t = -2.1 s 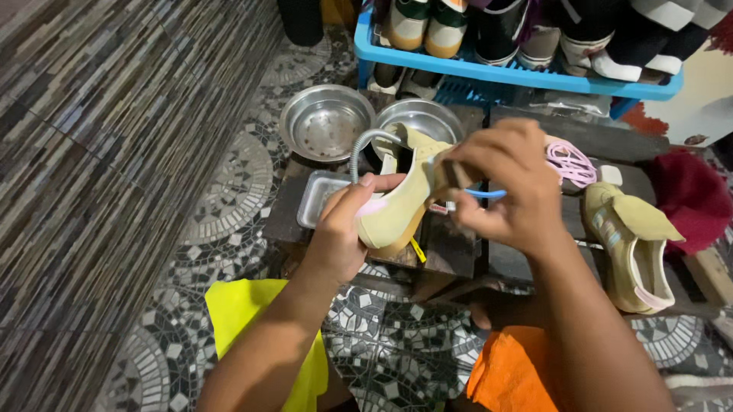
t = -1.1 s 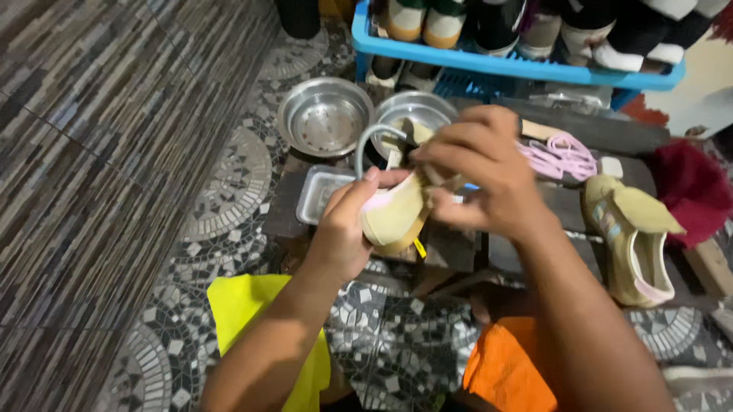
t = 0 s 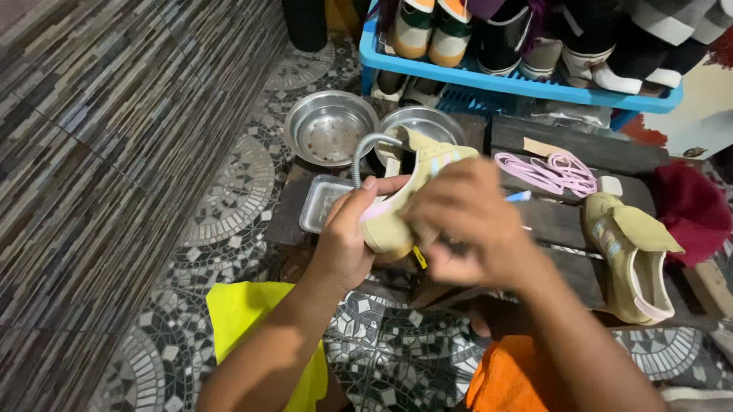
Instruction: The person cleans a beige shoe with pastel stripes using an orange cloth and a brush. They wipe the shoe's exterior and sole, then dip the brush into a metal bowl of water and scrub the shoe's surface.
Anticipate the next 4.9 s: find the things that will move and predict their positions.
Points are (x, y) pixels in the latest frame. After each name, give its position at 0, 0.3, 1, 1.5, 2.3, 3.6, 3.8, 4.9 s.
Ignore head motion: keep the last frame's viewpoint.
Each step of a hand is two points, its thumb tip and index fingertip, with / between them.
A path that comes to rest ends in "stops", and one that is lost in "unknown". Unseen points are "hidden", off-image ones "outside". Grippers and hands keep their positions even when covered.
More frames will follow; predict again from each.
beige shoe with pastel stripes: (412, 192) (411, 192) (418, 180) (410, 190) (424, 170) (409, 181) (401, 191) (407, 184)
small wooden scrub brush: (426, 232) (428, 232) (419, 241) (437, 202) (395, 247) (404, 252) (427, 212) (473, 167)
left hand: (372, 181)/(409, 177) (367, 179)/(406, 176) (367, 177)/(408, 172) (364, 177)/(404, 171) (373, 179)/(412, 172) (360, 171)/(402, 171) (355, 173)/(399, 172) (346, 170)/(391, 165)
right hand: (427, 239)/(407, 223) (431, 236)/(417, 232) (417, 250)/(397, 225) (431, 209)/(424, 193) (404, 239)/(383, 226) (404, 275)/(385, 236) (424, 228)/(415, 199) (472, 185)/(480, 149)

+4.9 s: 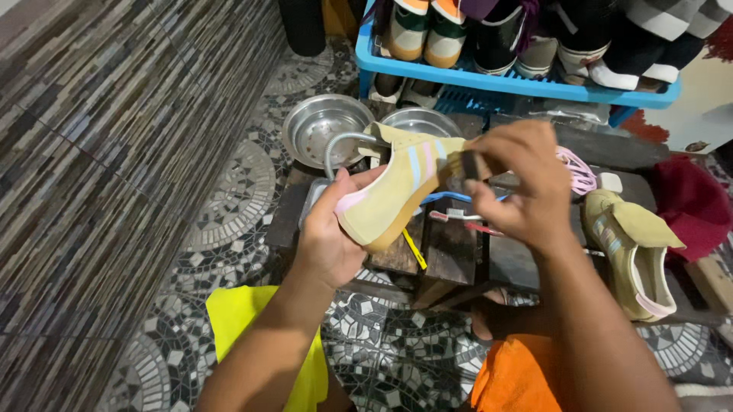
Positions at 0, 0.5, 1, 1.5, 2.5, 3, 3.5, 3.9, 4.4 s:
beige shoe with pastel stripes: (403, 185) (400, 190) (402, 199) (411, 184) (415, 180) (406, 204) (413, 172) (399, 214) (399, 204)
small wooden scrub brush: (467, 167) (430, 205) (438, 179) (418, 237) (403, 244) (440, 176) (403, 235) (421, 203) (424, 213)
left hand: (342, 173)/(387, 167) (349, 175)/(390, 171) (359, 181)/(397, 176) (365, 182)/(400, 178) (366, 181)/(401, 178) (370, 183)/(406, 180) (371, 184)/(404, 198) (379, 188)/(397, 194) (373, 186)/(410, 183)
right hand: (467, 186)/(474, 150) (416, 220)/(417, 191) (431, 196)/(431, 163) (403, 250)/(397, 228) (397, 264)/(382, 234) (429, 193)/(429, 158) (405, 254)/(389, 214) (418, 199)/(397, 198) (424, 222)/(418, 216)

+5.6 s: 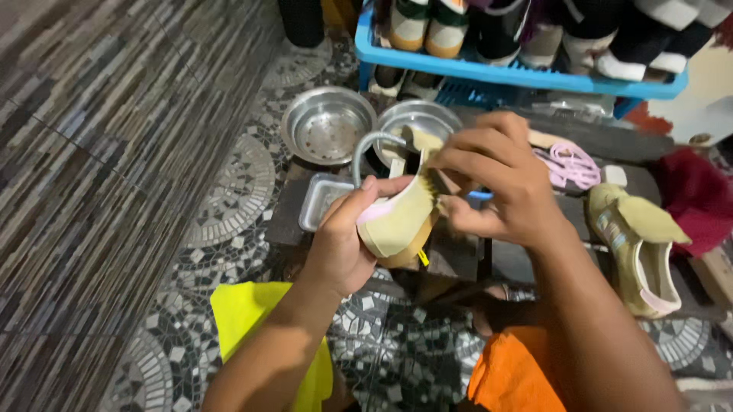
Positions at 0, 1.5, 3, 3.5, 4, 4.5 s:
beige shoe with pastel stripes: (410, 203) (405, 201) (405, 186) (403, 189) (399, 188) (403, 181)
small wooden scrub brush: (447, 182) (433, 217) (468, 191) (443, 194) (423, 230) (415, 226)
left hand: (371, 180)/(412, 178) (372, 182)/(414, 177) (345, 171)/(395, 169) (345, 173)/(393, 169) (347, 172)/(403, 170) (359, 176)/(387, 164)
right hand: (445, 193)/(435, 164) (438, 216)/(427, 219) (461, 207)/(467, 174) (431, 213)/(435, 176) (423, 237)/(425, 242) (409, 244)/(407, 213)

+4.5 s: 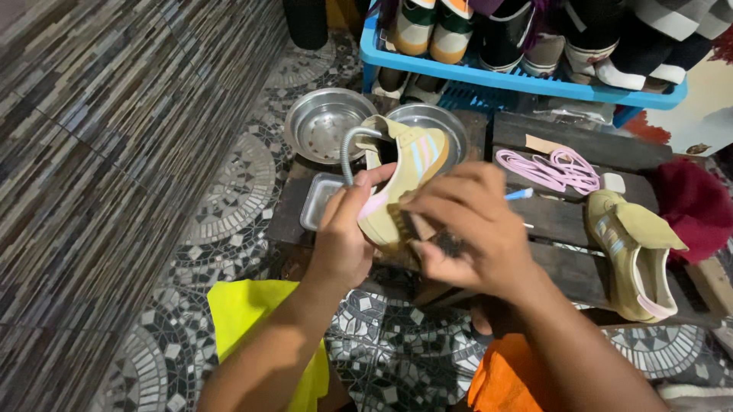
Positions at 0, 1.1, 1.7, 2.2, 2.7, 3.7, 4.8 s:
beige shoe with pastel stripes: (407, 181) (408, 176) (415, 174) (405, 185) (413, 176) (413, 198) (420, 181)
small wooden scrub brush: (418, 225) (405, 244) (396, 234) (428, 198) (396, 246) (445, 173) (419, 228)
left hand: (363, 174)/(391, 163) (370, 183)/(399, 167) (369, 180)/(404, 171) (366, 181)/(399, 167) (373, 183)/(403, 167) (380, 187)/(411, 176) (376, 185)/(411, 176)
right hand: (412, 243)/(411, 212) (405, 236)/(401, 230) (392, 257)/(394, 212) (421, 207)/(420, 178) (390, 264)/(395, 222) (437, 185)/(440, 155) (413, 234)/(412, 209)

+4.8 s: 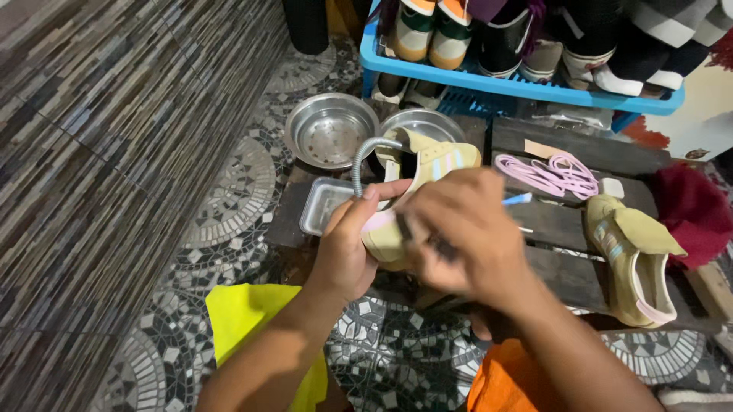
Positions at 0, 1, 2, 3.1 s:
small wooden scrub brush: (417, 232) (393, 258) (396, 254) (535, 165)
left hand: (374, 189)/(409, 180) (375, 191)/(409, 176) (378, 194)/(409, 180) (336, 167)/(382, 168)
right hand: (410, 239)/(410, 214) (392, 283)/(388, 239) (417, 246)/(395, 273) (526, 161)/(524, 151)

